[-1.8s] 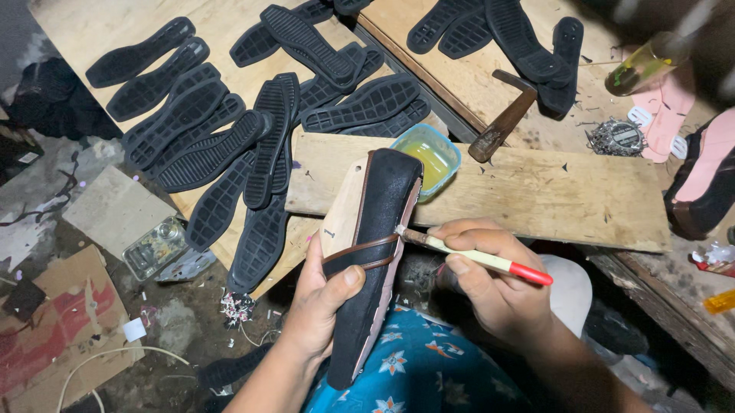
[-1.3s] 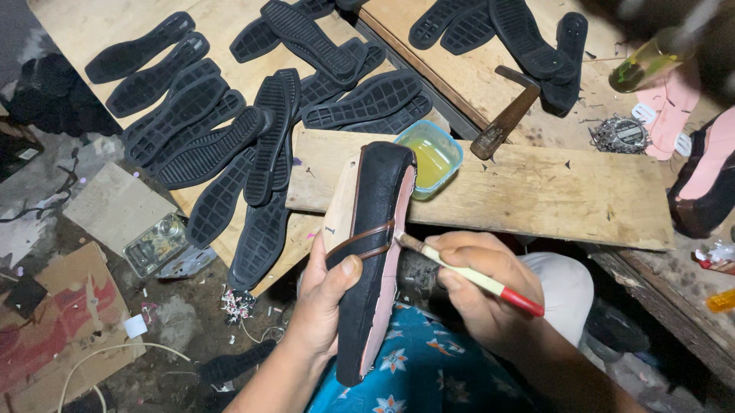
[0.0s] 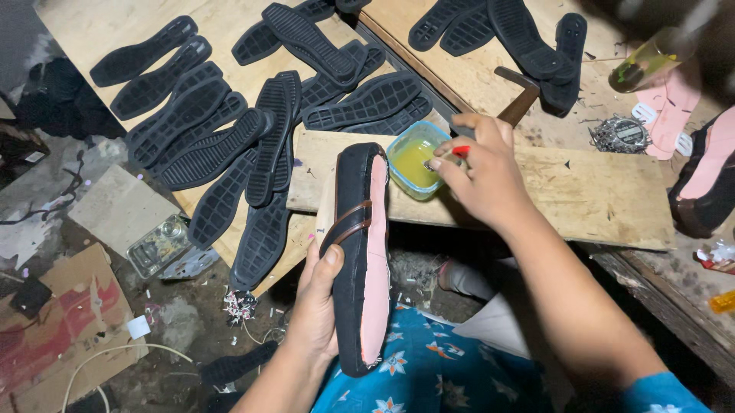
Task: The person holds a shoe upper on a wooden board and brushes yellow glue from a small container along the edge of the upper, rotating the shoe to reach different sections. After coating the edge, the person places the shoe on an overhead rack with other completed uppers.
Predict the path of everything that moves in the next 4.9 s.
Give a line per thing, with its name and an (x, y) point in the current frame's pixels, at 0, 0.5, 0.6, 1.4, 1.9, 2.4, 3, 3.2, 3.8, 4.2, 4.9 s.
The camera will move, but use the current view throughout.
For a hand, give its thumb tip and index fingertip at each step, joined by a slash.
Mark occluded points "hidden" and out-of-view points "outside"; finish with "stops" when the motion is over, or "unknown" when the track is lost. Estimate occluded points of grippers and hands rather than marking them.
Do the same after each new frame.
black shoe upper on wooden last: (359, 255) (351, 256) (357, 256) (370, 252) (364, 242) (365, 242) (368, 242) (368, 242) (364, 238) (359, 235) (347, 240)
cream brush with red tip: (448, 157) (465, 171) (472, 183) (447, 271) (449, 266) (456, 300) (457, 265) (455, 266) (452, 277) (448, 305) (439, 145)
left hand: (333, 247)/(345, 221) (317, 246)/(345, 227) (327, 244)/(350, 227) (346, 250)/(357, 217) (354, 251)/(345, 211) (351, 249)/(348, 211) (362, 251)/(351, 210) (362, 253)/(351, 211) (359, 246)/(345, 210) (352, 241)/(339, 210) (316, 248)/(334, 215)
right hand: (437, 166)/(443, 156) (459, 183)/(459, 181) (459, 183)/(450, 186) (421, 268)/(437, 249) (422, 267)/(432, 245) (430, 300)/(437, 279) (433, 264)/(442, 246) (429, 266)/(439, 248) (429, 279)/(434, 261) (424, 309)/(432, 283) (427, 154)/(440, 130)

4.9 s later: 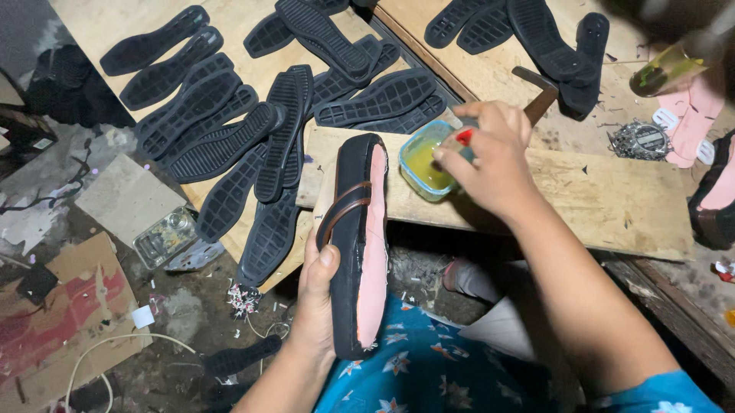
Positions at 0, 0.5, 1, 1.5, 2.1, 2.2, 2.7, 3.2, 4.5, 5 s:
black shoe upper on wooden last: (358, 241) (371, 225) (374, 221) (377, 223) (371, 222) (370, 222) (365, 220) (369, 218) (370, 223) (373, 225)
cream brush with red tip: (454, 146) (493, 187) (481, 255) (485, 229) (476, 249) (474, 253) (470, 287) (472, 303) (484, 320) (474, 281)
left hand: (328, 249)/(345, 214) (353, 235)/(352, 191) (368, 233)/(355, 182) (379, 242)/(350, 184) (372, 236)/(346, 186) (372, 231)/(346, 185) (356, 223)/(340, 187) (365, 225)/(344, 189) (361, 219)/(347, 194) (364, 213)/(351, 188)
right hand: (441, 154)/(455, 130) (490, 176)/(479, 178) (467, 250)/(457, 243) (470, 231)/(469, 216) (461, 255)/(460, 239) (460, 258)/(459, 242) (450, 289)/(453, 269) (428, 291)/(436, 268) (435, 312)/(440, 294) (435, 277)/(439, 252)

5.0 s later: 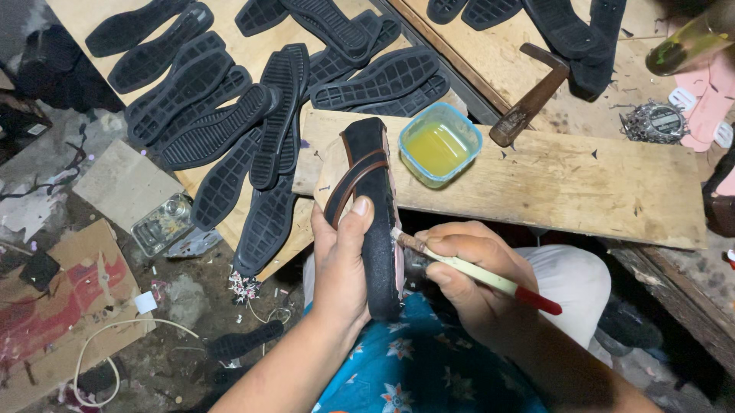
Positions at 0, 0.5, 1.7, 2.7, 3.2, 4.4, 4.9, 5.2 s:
cream brush with red tip: (475, 272) (477, 330) (478, 287) (472, 293) (469, 305) (459, 314) (457, 323) (541, 256)
left hand: (361, 201)/(349, 175) (354, 194)/(352, 183) (359, 183)/(370, 183) (353, 175)/(368, 175) (349, 174)/(362, 170) (343, 174)/(366, 173) (338, 176)/(364, 167) (319, 170)/(373, 160)
right hand: (435, 267)/(440, 242) (426, 325)/(432, 296) (437, 289)/(437, 261) (433, 288)/(436, 264) (426, 296)/(431, 272) (419, 305)/(427, 284) (420, 310)/(422, 293) (502, 251)/(515, 219)

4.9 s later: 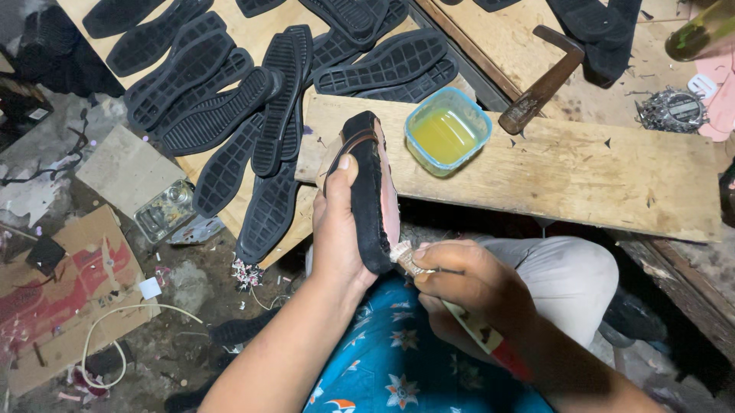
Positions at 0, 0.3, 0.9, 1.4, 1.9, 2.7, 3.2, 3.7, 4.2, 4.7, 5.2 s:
black shoe upper on wooden last: (367, 190) (364, 205) (328, 238) (327, 242) (351, 242) (401, 243) (407, 243) (404, 240) stops
cream brush with red tip: (462, 314) (550, 248) (487, 170) (505, 190) (479, 127) (528, 235) (521, 267) (510, 285) (510, 261) (504, 281) (505, 268)
small blue-rimmed glue container: (448, 131) (463, 130) (452, 140) stops
left hand: (342, 164)/(369, 154) (322, 156)/(378, 147) (317, 214)/(365, 212) (340, 301)/(334, 233) (384, 281)/(378, 237) (419, 254)/(405, 199) (425, 254)/(406, 194) (422, 270)/(396, 194) (422, 277)/(405, 198) stops
right hand: (424, 301)/(427, 284) (509, 242)/(525, 209) (430, 238)/(487, 135) (443, 261)/(510, 149) (462, 146)/(463, 135) (480, 246)/(479, 225) (465, 259)/(469, 239) (456, 277)/(461, 256) (455, 253)/(461, 236) (454, 270)/(457, 251) (454, 258)/(458, 241)

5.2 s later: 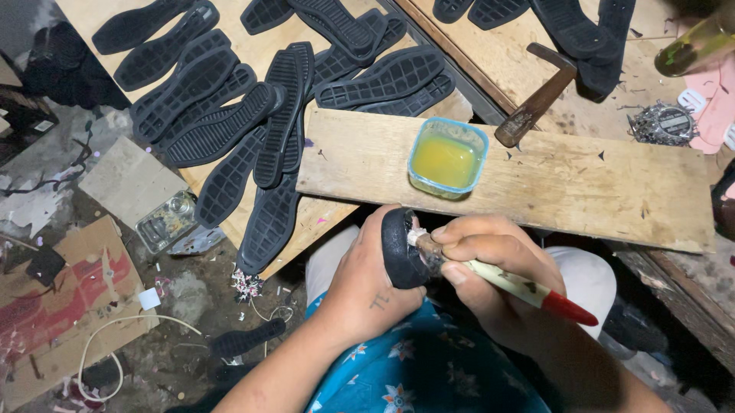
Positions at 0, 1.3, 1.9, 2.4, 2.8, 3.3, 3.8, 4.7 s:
black shoe upper on wooden last: (404, 248) (396, 238) (379, 241) (353, 246) (386, 231) (417, 233) (415, 229) (409, 230)
cream brush with red tip: (502, 279) (484, 292) (505, 195) (501, 138) (529, 171) (538, 190) (534, 192) (517, 197)
left hand: (422, 289)/(402, 209) (427, 281)/(401, 219) (387, 271)/(392, 233) (320, 209)/(324, 164) (380, 220)/(371, 149) (419, 243)/(407, 155) (423, 245)/(405, 152) (418, 238)/(398, 151)
right hand: (452, 269)/(456, 252) (439, 279)/(447, 261) (475, 194)/(473, 183) (479, 148)/(483, 135) (504, 164)/(493, 167) (501, 179)/(499, 167) (491, 180)/(499, 157) (476, 186)/(481, 167)

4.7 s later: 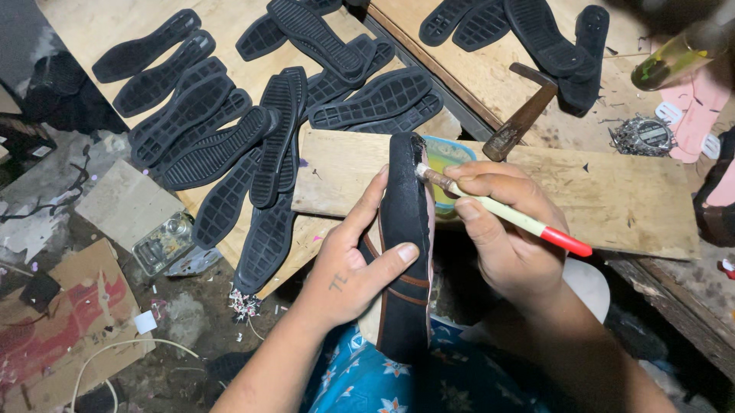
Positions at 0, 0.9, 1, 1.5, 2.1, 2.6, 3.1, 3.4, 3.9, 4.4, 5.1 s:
black shoe upper on wooden last: (402, 245) (403, 246) (402, 247) (401, 249) (405, 252) (406, 260) (412, 267) (410, 266) (408, 267) (406, 268) (398, 272)
cream brush with red tip: (503, 211) (505, 194) (505, 197) (498, 213) (490, 224) (501, 238) (490, 219) (490, 225) (489, 232) (488, 241) (517, 245)
left hand: (411, 253)/(389, 170) (412, 249)/(388, 169) (410, 248)/(386, 169) (406, 243)/(383, 166) (398, 230)/(388, 164) (389, 220)/(386, 166) (403, 235)/(396, 172) (398, 228)/(393, 170) (389, 222)/(392, 174) (383, 219)/(387, 173) (376, 221)/(391, 178)
right hand: (464, 201)/(468, 183) (467, 190)/(468, 177) (467, 194)/(465, 175) (462, 208)/(459, 190) (454, 220)/(451, 205) (460, 232)/(457, 220) (456, 211)/(453, 195) (455, 219)/(451, 204) (455, 227)/(452, 214) (456, 237)/(450, 223) (475, 239)/(474, 230)

